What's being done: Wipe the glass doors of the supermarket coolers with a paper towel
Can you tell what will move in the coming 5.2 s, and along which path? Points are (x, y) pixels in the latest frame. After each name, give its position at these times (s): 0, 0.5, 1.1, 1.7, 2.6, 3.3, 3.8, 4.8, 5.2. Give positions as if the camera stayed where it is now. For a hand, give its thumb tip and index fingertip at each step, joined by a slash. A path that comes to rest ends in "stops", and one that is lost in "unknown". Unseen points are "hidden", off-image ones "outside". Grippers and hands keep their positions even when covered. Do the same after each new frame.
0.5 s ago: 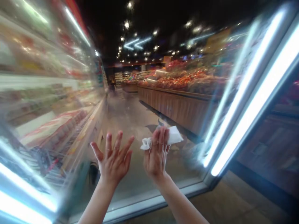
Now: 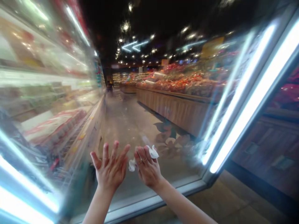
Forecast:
white paper towel: (144, 157) (138, 138) (113, 140) (128, 160) (195, 143) (183, 147) (153, 148) (91, 101) (81, 104)
left hand: (124, 158)/(127, 147) (103, 161)/(97, 151) (98, 158)/(89, 147) (108, 159)/(99, 149) (129, 160)/(128, 148) (135, 164)/(137, 154) (126, 162)/(126, 153) (93, 155)/(82, 145) (79, 136)/(66, 119)
right hand: (138, 160)/(135, 149) (129, 151)/(124, 139) (112, 147)/(96, 137) (132, 160)/(116, 159) (177, 151)/(184, 139) (166, 154)/(174, 145) (145, 153)/(150, 142) (95, 122)/(68, 101) (89, 113)/(56, 94)

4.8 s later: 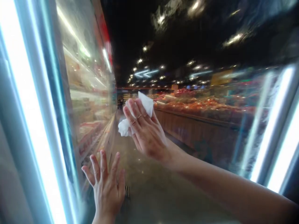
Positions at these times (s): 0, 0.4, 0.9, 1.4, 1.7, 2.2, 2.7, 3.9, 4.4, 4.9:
white paper towel: (136, 114) (127, 115) (169, 80) (222, 81) (248, 88) (235, 93) (174, 74) (146, 133) (177, 127) (202, 148)
left hand: (118, 168)/(117, 153) (112, 145)/(111, 127) (137, 120)/(140, 97) (174, 110)/(189, 85) (207, 115)/(229, 90) (202, 115)/(226, 94) (124, 118)/(134, 96) (122, 149)/(113, 127) (145, 153)/(143, 133) (172, 157)/(181, 139)
right hand: (132, 132)/(125, 112) (129, 124)/(114, 106) (161, 99)/(154, 80) (207, 98)/(218, 73) (224, 105)/(245, 82) (216, 104)/(236, 79) (161, 102)/(168, 72) (134, 140)/(131, 121) (162, 142)/(171, 124) (185, 151)/(198, 136)

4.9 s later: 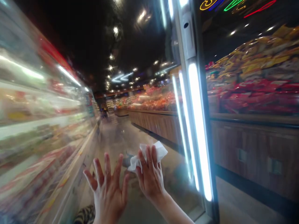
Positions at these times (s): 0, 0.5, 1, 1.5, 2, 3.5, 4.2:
white paper towel: (148, 156) (145, 167) (120, 167) (106, 197) (111, 172) (174, 144) (160, 110)
left hand: (125, 174)/(120, 158) (112, 193)/(104, 179) (88, 213)/(72, 203) (86, 210)/(69, 200) (92, 208)/(76, 198) (127, 177)/(127, 159) (111, 159)/(112, 143)
right hand: (139, 162)/(139, 148) (138, 177)/(135, 164) (111, 185)/(108, 170) (101, 200)/(92, 188) (107, 189)/(98, 180) (167, 156)/(172, 142) (151, 131)/(157, 114)

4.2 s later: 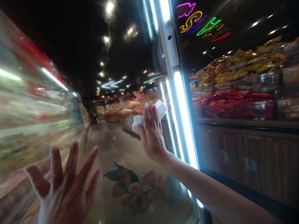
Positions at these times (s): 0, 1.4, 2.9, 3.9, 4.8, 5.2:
white paper towel: (150, 116) (21, 58) (97, 13) (118, 2) outside outside
right hand: (142, 138)/(147, 119) (9, 88)/outside (85, 39)/outside (108, 24)/outside outside outside

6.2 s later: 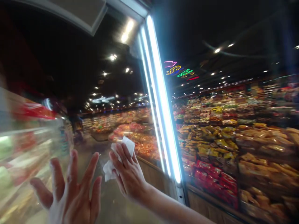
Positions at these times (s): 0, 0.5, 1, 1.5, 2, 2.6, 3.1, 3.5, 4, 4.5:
white paper towel: (119, 159) (147, 112) (134, 117) (98, 124) (53, 113) (8, 104) (62, 97) (108, 79) (124, 57) (87, 47)
left hand: (94, 178)/(97, 158) (121, 147)/(126, 128) (99, 137)/(101, 116) (66, 144)/(72, 120) outside/(2, 130) outside (22, 112)/(20, 79) (85, 92)/(86, 73) (84, 77)/(83, 60) (43, 61)/(37, 40)
right hand: (116, 161)/(113, 142) (141, 129)/(142, 113) (130, 126)/(130, 108) (99, 135)/(86, 115) (50, 138)/(15, 114) outside (63, 98)/(47, 79) (107, 83)/(99, 67) (116, 62)/(113, 49) (82, 55)/(76, 37)

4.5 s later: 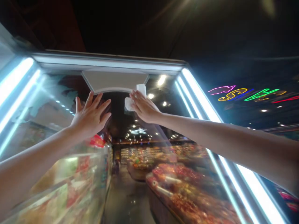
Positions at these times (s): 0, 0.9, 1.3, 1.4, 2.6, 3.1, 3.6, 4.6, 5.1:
white paper towel: (135, 98) (87, 128) (90, 160) (95, 178) outside outside outside outside outside
left hand: (111, 112)/(110, 101) (70, 153)/(74, 132) (53, 219)/(52, 183) outside/(57, 192) outside outside outside outside unknown
right hand: (132, 103)/(130, 93) (81, 135)/(80, 118) (77, 190)/(80, 161) (83, 204)/(87, 173) outside outside outside outside outside

